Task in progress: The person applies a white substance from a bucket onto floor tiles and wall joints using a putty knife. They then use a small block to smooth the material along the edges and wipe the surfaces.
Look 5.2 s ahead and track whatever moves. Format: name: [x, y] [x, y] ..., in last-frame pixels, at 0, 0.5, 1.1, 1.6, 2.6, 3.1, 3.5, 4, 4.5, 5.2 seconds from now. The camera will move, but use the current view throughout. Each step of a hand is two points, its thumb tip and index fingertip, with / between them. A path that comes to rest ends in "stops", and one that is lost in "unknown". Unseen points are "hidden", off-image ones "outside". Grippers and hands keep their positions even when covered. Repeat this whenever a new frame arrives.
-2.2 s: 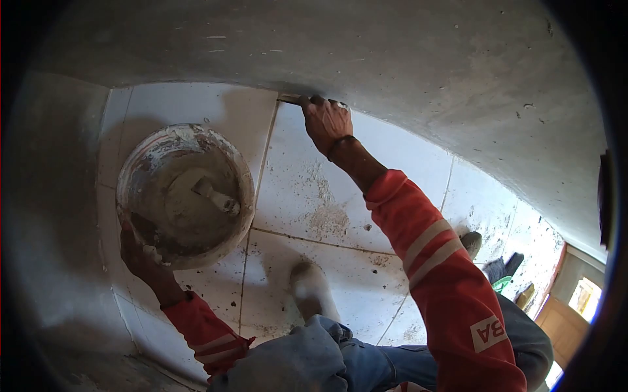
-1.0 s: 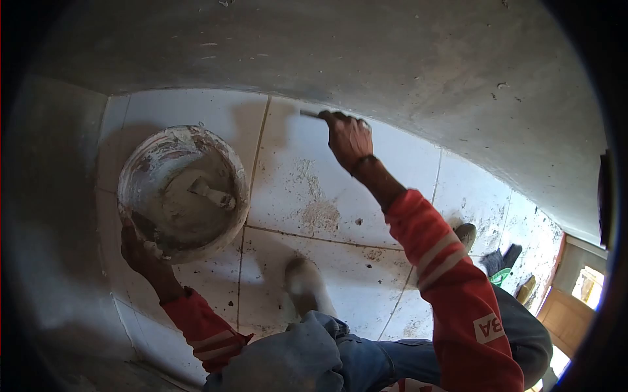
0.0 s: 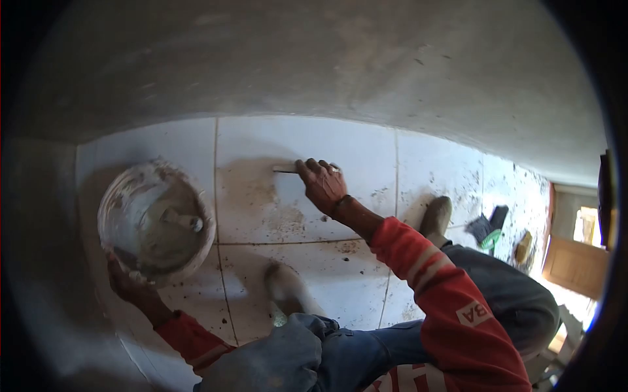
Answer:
plaster-stained plastic bucket: [157, 223] [173, 209] [218, 167] [240, 193] [287, 191] [281, 189] [277, 188] stops
flat rectangular grout scraper: [292, 171] [322, 162] [336, 195] [553, 224] [426, 127] [428, 132] [436, 133] [436, 138] [438, 137] [428, 132]
left hand: [113, 262]/[114, 251] [124, 243]/[124, 232] [153, 214]/[157, 198] [161, 228]/[166, 206] [238, 247]/[222, 230] [226, 242]/[211, 226] [217, 243]/[203, 226] [215, 246]/[195, 231] [213, 245]/[195, 227] [217, 246]/[200, 229]
right hand: [308, 175]/[300, 165] [330, 165]/[328, 168] [360, 202]/[345, 184] [563, 232]/[566, 216] [439, 137]/[434, 129] [440, 138]/[436, 133] [445, 139]/[442, 133] [444, 143]/[440, 137] [448, 141]/[444, 136] [441, 139]/[435, 134]

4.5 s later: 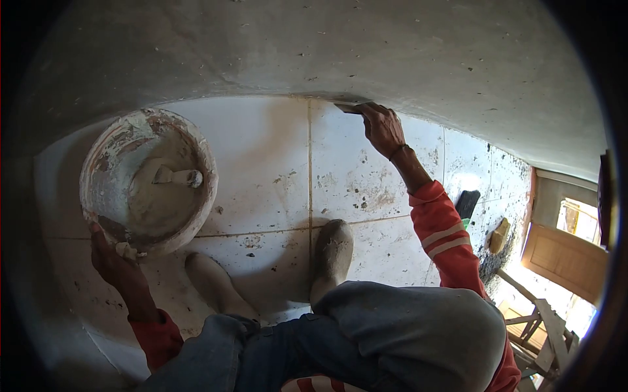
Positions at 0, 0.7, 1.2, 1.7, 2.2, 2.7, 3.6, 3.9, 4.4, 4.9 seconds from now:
flat rectangular grout scraper: [352, 109] [334, 105] [339, 145] [334, 134] [330, 123] [331, 118] [364, 120] [368, 123] [375, 131] [394, 126]
right hand: [366, 113]/[360, 107] [352, 111]/[343, 106] [355, 147]/[347, 144] [349, 140]/[338, 128] [343, 132]/[337, 116] [347, 129]/[339, 114] [378, 131]/[370, 116] [383, 132]/[375, 118] [387, 136]/[379, 123] [405, 136]/[399, 124]

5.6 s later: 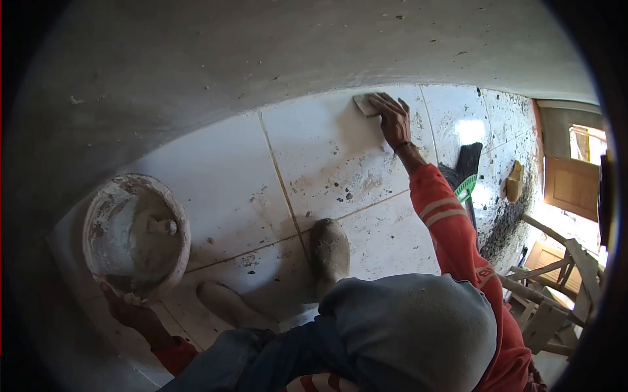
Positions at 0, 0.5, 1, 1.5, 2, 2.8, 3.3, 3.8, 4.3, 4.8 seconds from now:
flat rectangular grout scraper: [369, 104] [373, 102] [396, 96] [392, 86] [391, 85] [382, 92] [376, 89] [361, 92] [330, 94] [333, 93]
right hand: [385, 109]/[371, 98] [388, 111]/[376, 98] [408, 99]/[405, 94] [404, 88]/[402, 82] [403, 88]/[400, 83] [395, 94]/[391, 89] [390, 93]/[385, 88] [375, 97]/[370, 92] [345, 98]/[340, 93] [347, 96]/[344, 93]

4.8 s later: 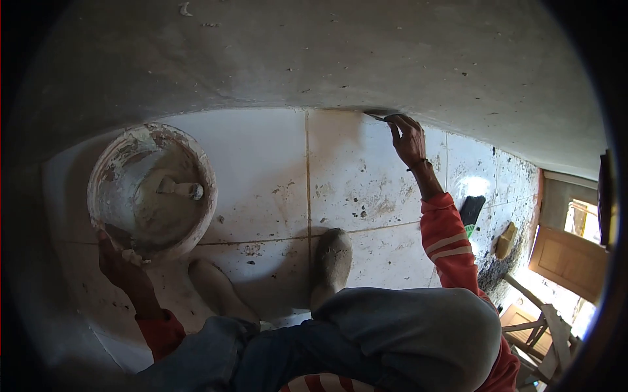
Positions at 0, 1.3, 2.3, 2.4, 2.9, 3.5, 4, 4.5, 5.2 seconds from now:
flat rectangular grout scraper: [379, 118] [308, 116] [273, 130] [281, 124] [258, 146] [274, 161] [321, 142] [329, 135] [322, 135]
right hand: [390, 124]/[389, 120] [318, 119]/[315, 115] [288, 125]/[283, 120] [298, 125]/[292, 122] [277, 151]/[259, 143] [295, 162]/[280, 152] [335, 146]/[324, 140] [332, 135]/[338, 140] [326, 133]/[330, 140]

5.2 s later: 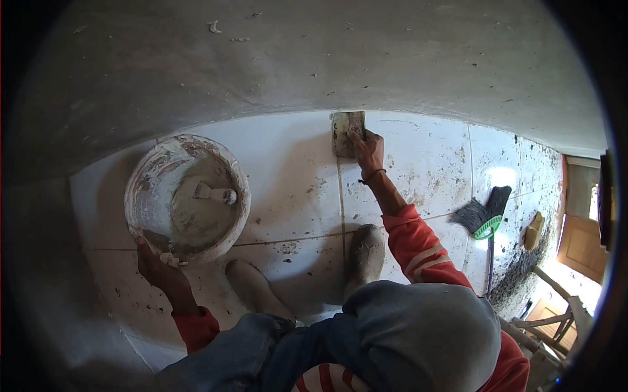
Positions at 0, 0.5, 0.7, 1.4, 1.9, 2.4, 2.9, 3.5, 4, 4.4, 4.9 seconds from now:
flat rectangular grout scraper: [348, 134] [341, 137] [350, 134] [362, 140] [354, 135] [351, 137] [362, 139] [363, 140] [366, 152] [339, 169] [360, 153]
right hand: [353, 133]/[357, 139] [347, 135]/[350, 140] [350, 132]/[350, 137] [365, 136]/[364, 141] [353, 135]/[356, 139] [351, 135]/[353, 140] [364, 137]/[360, 139] [362, 143]/[368, 146] [364, 153]/[366, 157] [344, 172]/[348, 173] [362, 153]/[364, 155]

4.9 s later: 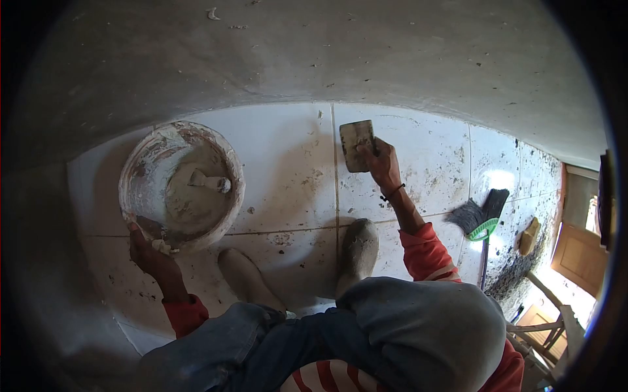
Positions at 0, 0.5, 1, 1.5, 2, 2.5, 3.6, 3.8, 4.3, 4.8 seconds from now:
flat rectangular grout scraper: [358, 146] [358, 126] [354, 133] [355, 157] [343, 167] [331, 167] [324, 131] [325, 134] [325, 131] [355, 114]
right hand: [360, 147]/[362, 149] [359, 127]/[367, 125] [358, 135]/[365, 130] [359, 159]/[368, 154] [348, 165]/[341, 162] [338, 162]/[329, 161] [331, 129]/[324, 130] [330, 132]/[325, 132] [332, 127]/[324, 131] [369, 122]/[365, 115]

